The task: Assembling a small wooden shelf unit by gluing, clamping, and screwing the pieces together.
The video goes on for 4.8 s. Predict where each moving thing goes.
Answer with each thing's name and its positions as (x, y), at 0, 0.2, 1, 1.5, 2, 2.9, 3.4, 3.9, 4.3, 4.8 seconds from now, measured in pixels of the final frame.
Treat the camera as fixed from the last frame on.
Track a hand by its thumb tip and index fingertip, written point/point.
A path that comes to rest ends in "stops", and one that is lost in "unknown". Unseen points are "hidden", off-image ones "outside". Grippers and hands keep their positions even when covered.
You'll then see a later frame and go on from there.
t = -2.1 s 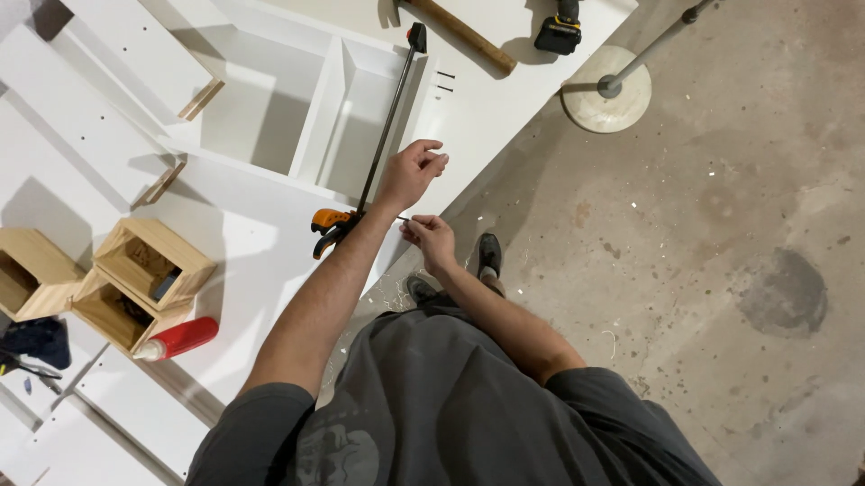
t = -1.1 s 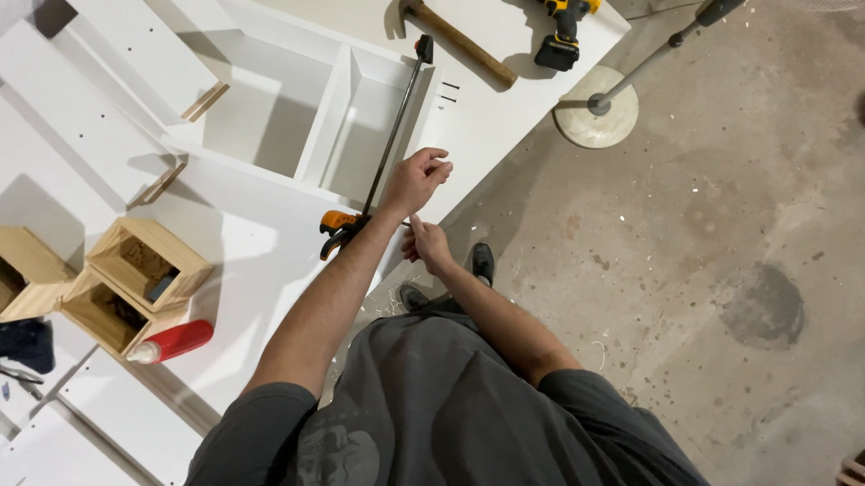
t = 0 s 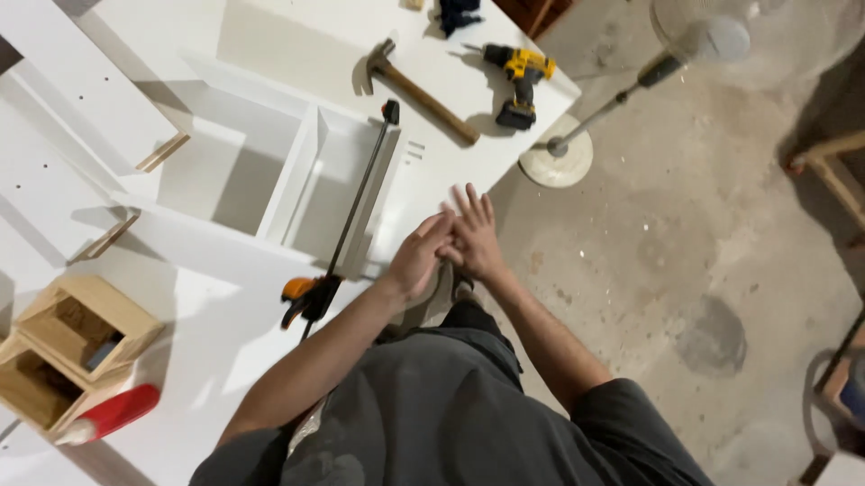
yellow and black cordless drill: (520, 76) (520, 76) (535, 69) (517, 207) (519, 155) (520, 115) stops
left hand: (438, 212)/(455, 210) (435, 184)/(428, 184) (417, 141)/(376, 131) (423, 151)/(391, 141) (424, 154)/(392, 144) (423, 157)/(389, 142) (424, 161)/(388, 144) (423, 162)/(391, 138) (423, 166)/(396, 140) (414, 179)/(389, 146)
right hand: (438, 254)/(446, 198) (513, 140)/(512, 139) (520, 84)/(525, 84) (498, 209)/(503, 225) (499, 158)/(500, 162) (458, 187)/(465, 174) (410, 186)/(416, 153) (428, 150)/(417, 149) (425, 142)/(415, 145) (419, 152)/(410, 149)

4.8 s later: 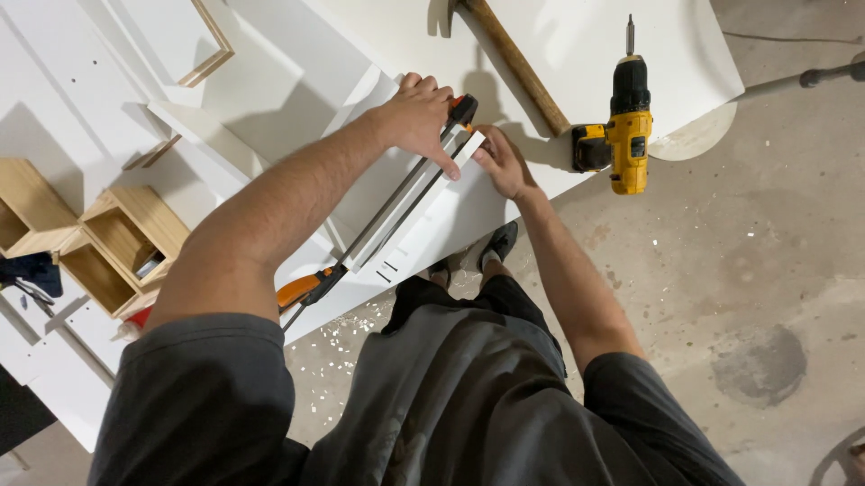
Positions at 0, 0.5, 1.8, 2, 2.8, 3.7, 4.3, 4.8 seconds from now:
yellow and black cordless drill: (624, 139) (624, 139) (624, 139) (626, 132) (565, 223) (568, 219) stops
black screw: (498, 144) (498, 144) (498, 144) (498, 144) (498, 144) (489, 154) (482, 156) (478, 156)
left hand: (457, 185)/(444, 125) (462, 172)/(442, 120) stops
right hand: (474, 151)/(470, 130) (463, 165)/(473, 130) (577, 168)/(639, 159) (572, 146)/(604, 134) (522, 222)/(519, 253) (525, 218)/(529, 244) (525, 216)/(528, 237) (523, 211)/(520, 241)

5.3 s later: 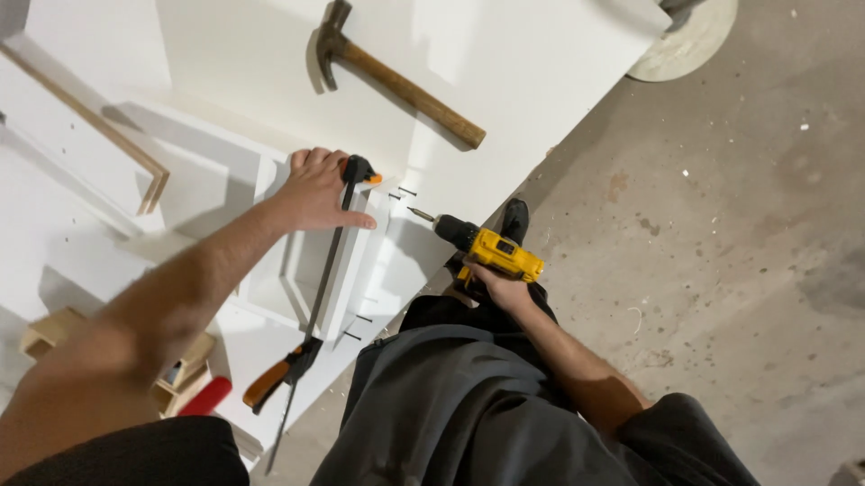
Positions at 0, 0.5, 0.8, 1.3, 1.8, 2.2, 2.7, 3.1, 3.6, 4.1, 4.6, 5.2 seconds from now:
yellow and black cordless drill: (493, 252) (500, 308) (472, 372) (455, 392) (436, 369) (429, 378) (432, 370) (430, 368) (432, 363) (430, 360) (430, 354) (426, 353)
left hand: (378, 228)/(354, 178) (373, 224)/(344, 155) (308, 332)/(332, 303) (308, 335)/(342, 332) (305, 325)/(338, 352) (309, 321)/(339, 346) (314, 325)/(340, 346) (322, 335)/(339, 343) stops
right hand: (461, 246)/(466, 267) (473, 318)/(483, 331) (446, 376)/(445, 369) (431, 396)/(428, 412) (409, 372)/(414, 397) (401, 379)/(406, 406) (406, 369)/(413, 399) (405, 369)/(413, 399) (405, 364)/(413, 394) (403, 363)/(409, 389) stops

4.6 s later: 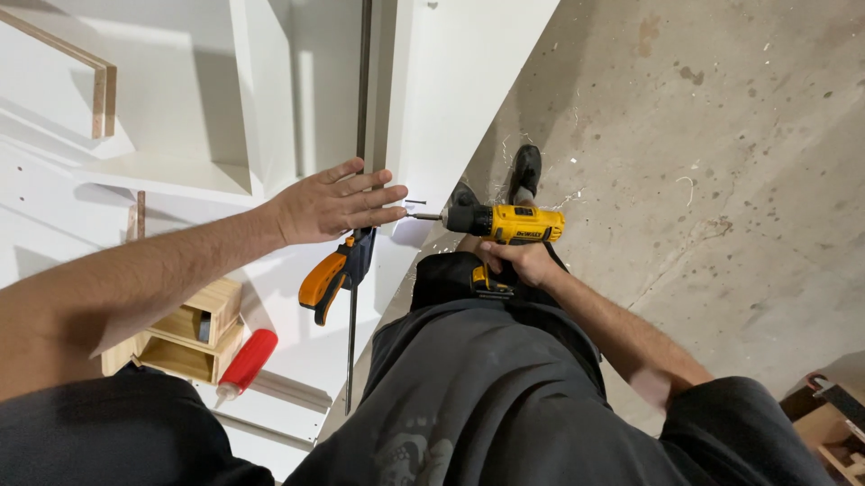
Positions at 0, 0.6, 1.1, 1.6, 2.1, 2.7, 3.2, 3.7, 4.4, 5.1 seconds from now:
yellow and black cordless drill: (511, 228) (506, 228) (502, 228) (479, 263) (575, 214) (589, 35) (581, 22) (579, 16) (569, 13) (561, 15)
left hand: (384, 220)/(408, 210) (385, 219)/(409, 208) (384, 219)/(408, 208) (380, 212)/(410, 216) (321, 197)/(342, 107) (432, 12)/outside (427, 18)/outside outside outside outside
right hand: (479, 245)/(488, 269) (474, 243)/(491, 271) (474, 246)/(467, 254) (474, 267)/(478, 260) (533, 224)/(541, 238) (545, 44)/(563, 80) (539, 41)/(556, 55) (531, 31)/(553, 75) (523, 32)/(554, 65) (517, 34)/(544, 68)

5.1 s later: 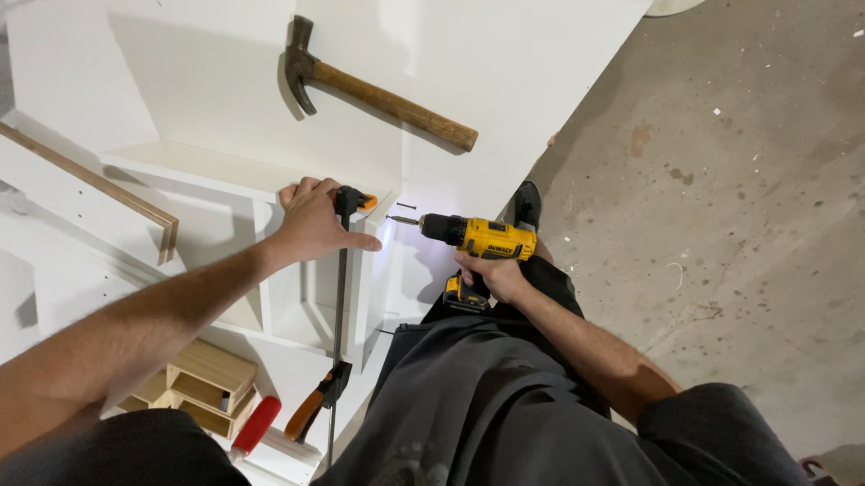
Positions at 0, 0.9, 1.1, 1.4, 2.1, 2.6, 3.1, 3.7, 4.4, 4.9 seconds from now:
yellow and black cordless drill: (485, 243) (484, 243) (458, 282) (491, 310) (464, 370) (466, 370) (469, 364) (468, 355) stops
left hand: (386, 249)/(353, 218) (380, 247)/(347, 217) (379, 246)/(348, 215) (378, 250)/(327, 187) (342, 366)/(357, 366) (344, 364)/(368, 381) (346, 362)/(369, 378) (345, 362)/(369, 378) (345, 354)/(369, 371) (350, 361)/(371, 372)
right hand: (452, 253)/(469, 281) (457, 262)/(454, 266) (434, 300)/(438, 295) (468, 324)/(477, 311) (440, 372)/(449, 394) (442, 369)/(451, 389) (443, 366)/(455, 385) (445, 358)/(455, 373) (441, 355)/(453, 376) (444, 359)/(453, 381)

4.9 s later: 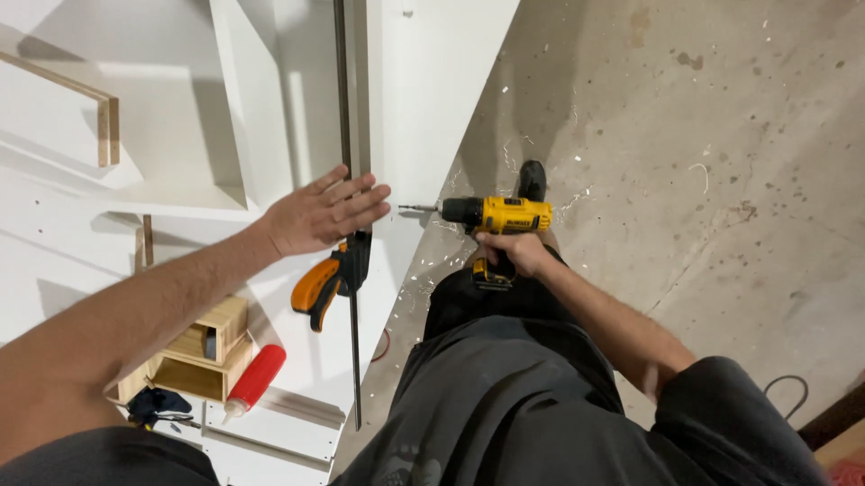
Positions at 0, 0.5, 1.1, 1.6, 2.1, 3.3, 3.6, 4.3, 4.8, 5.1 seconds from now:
yellow and black cordless drill: (503, 220) (505, 239) (501, 238) (496, 234) (482, 275) (562, 141) (564, 145) (569, 147) (571, 151) (569, 140)
black screw: (404, 207) (411, 225) (409, 223) (406, 221) hidden hidden hidden hidden hidden hidden
black screw: (416, 10) (416, 10) (416, 10) (416, 10) (416, 10) (416, 10) (416, 10) (416, 10) (416, 10) (456, 92)
left hand: (361, 210)/(393, 207) (375, 231)/(405, 228) (368, 226)/(401, 226) (363, 223)/(401, 226) (338, 243)/(372, 205) (450, 104)/(397, 67) (457, 101)/(402, 70) (466, 99)/(408, 66) (462, 100)/(405, 65) (459, 102)/(404, 67)
right hand: (478, 235)/(493, 261) (479, 252)/(490, 279) (476, 255)/(481, 274) (474, 259)/(466, 259) (474, 281)/(478, 273) (528, 145)/(534, 177) (528, 144)/(535, 174) (532, 150)/(543, 180) (537, 150)/(557, 179) (536, 143)/(548, 168)

